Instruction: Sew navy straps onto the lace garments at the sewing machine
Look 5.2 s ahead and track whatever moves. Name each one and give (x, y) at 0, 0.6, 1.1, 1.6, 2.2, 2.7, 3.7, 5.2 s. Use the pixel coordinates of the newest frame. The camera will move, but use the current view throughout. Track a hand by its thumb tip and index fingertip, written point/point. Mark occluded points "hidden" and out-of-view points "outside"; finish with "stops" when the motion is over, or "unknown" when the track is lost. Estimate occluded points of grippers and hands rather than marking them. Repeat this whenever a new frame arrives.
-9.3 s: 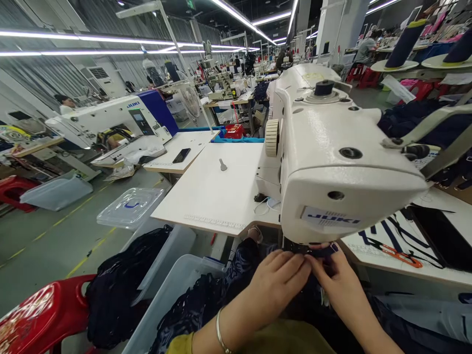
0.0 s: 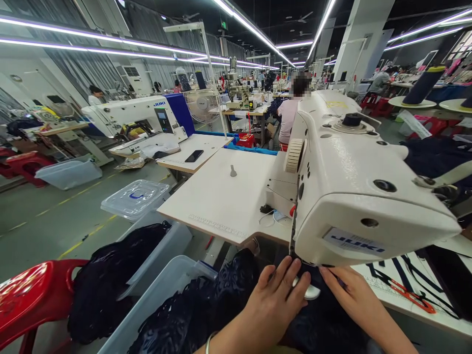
navy lace garment: (323, 320) (324, 321) (319, 320) (317, 321) (313, 322) (286, 288) (315, 317) (322, 307)
left hand: (303, 300)/(308, 277) (304, 301)/(307, 277) (304, 301)/(306, 276) (303, 298)/(301, 273) (308, 298)/(306, 277) (237, 250)/(244, 245) (295, 298)/(307, 274) (292, 289)/(310, 269)
right hand: (320, 271)/(318, 279) (319, 270)/(316, 278) (319, 270)/(313, 275) (319, 268)/(318, 282) (314, 289)/(309, 284) (329, 293)/(323, 284) (320, 263)/(320, 264) (335, 255)/(329, 261)

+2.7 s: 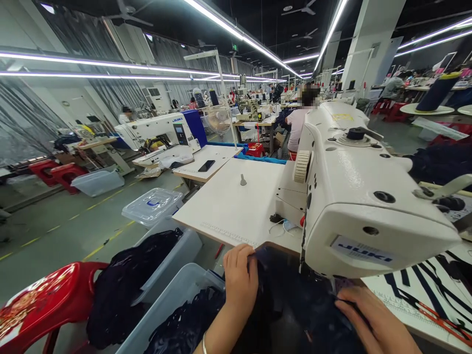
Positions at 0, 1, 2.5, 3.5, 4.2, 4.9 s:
navy lace garment: (299, 300) (330, 335) (337, 324) (346, 332) (340, 338) (352, 350)
navy strap: hidden hidden hidden outside (361, 304) (367, 282)
left hand: (249, 257)/(255, 253) (308, 311)/(320, 287) (305, 302)/(322, 282) (324, 318)/(320, 322) (312, 322)/(323, 298) (332, 325)/(334, 312)
right hand: (345, 309)/(339, 299) (334, 276)/(334, 278) (350, 269)/(345, 275) outside (365, 289)/(351, 305) (343, 277)/(343, 281)

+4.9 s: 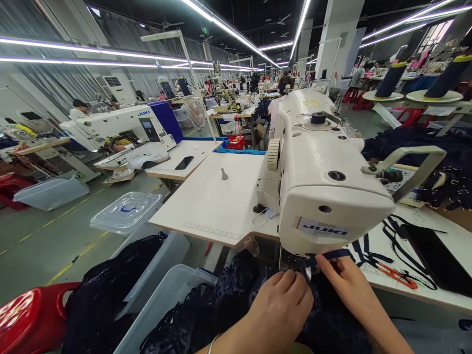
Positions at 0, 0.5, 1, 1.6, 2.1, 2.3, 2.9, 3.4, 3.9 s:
navy lace garment: (324, 315) (321, 313) (320, 311) (316, 308) (323, 301) (324, 299) (324, 298) (322, 296) (319, 294)
navy strap: (336, 255) (324, 259) (319, 262) hidden hidden hidden hidden hidden hidden
left hand: (307, 298)/(309, 286) (301, 301)/(310, 291) (298, 300)/(307, 289) (304, 296)/(310, 285) (306, 302)/(310, 274) (308, 297)/(308, 270) (311, 292)/(307, 267) (311, 290)/(305, 266) (314, 293)/(305, 267)
right hand: (317, 254)/(317, 257) (308, 259)/(307, 258) (308, 261)/(310, 266) (316, 257)/(314, 262) (308, 251)/(304, 253) (305, 252)/(306, 256) (301, 247)/(302, 250) (305, 246)/(299, 241) (303, 247)/(299, 241)

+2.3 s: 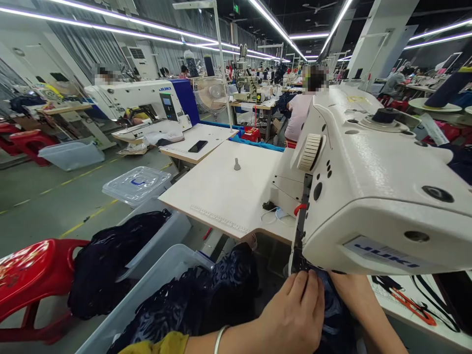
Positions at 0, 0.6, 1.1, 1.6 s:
right hand: (318, 261)/(318, 265) (315, 255)/(314, 258) (318, 255)/(311, 248) (316, 255)/(311, 248)

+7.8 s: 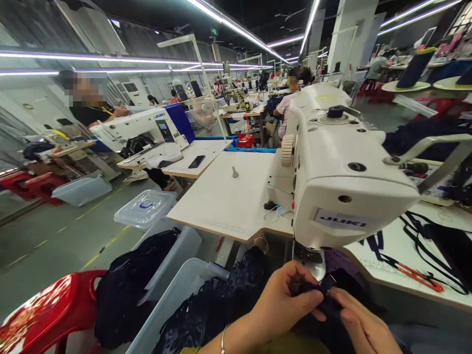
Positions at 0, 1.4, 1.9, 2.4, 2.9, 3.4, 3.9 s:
navy lace garment: (321, 325) (328, 327) (317, 312) (328, 314) (331, 310) (333, 307) (333, 303)
navy strap: (327, 286) (352, 307) (334, 268) (326, 257) hidden hidden hidden
left hand: (328, 295)/(310, 286) (321, 302)/(322, 296) (302, 280)/(299, 284) (316, 297)/(322, 278) (308, 286)/(319, 276) (316, 281)/(315, 260) (314, 281)/(315, 257)
right hand: (334, 308)/(324, 295) (330, 301)/(336, 310) (322, 277)/(321, 280) (317, 260)/(318, 253) (324, 249)/(322, 252) (318, 239)/(311, 234) (316, 236)/(313, 242)

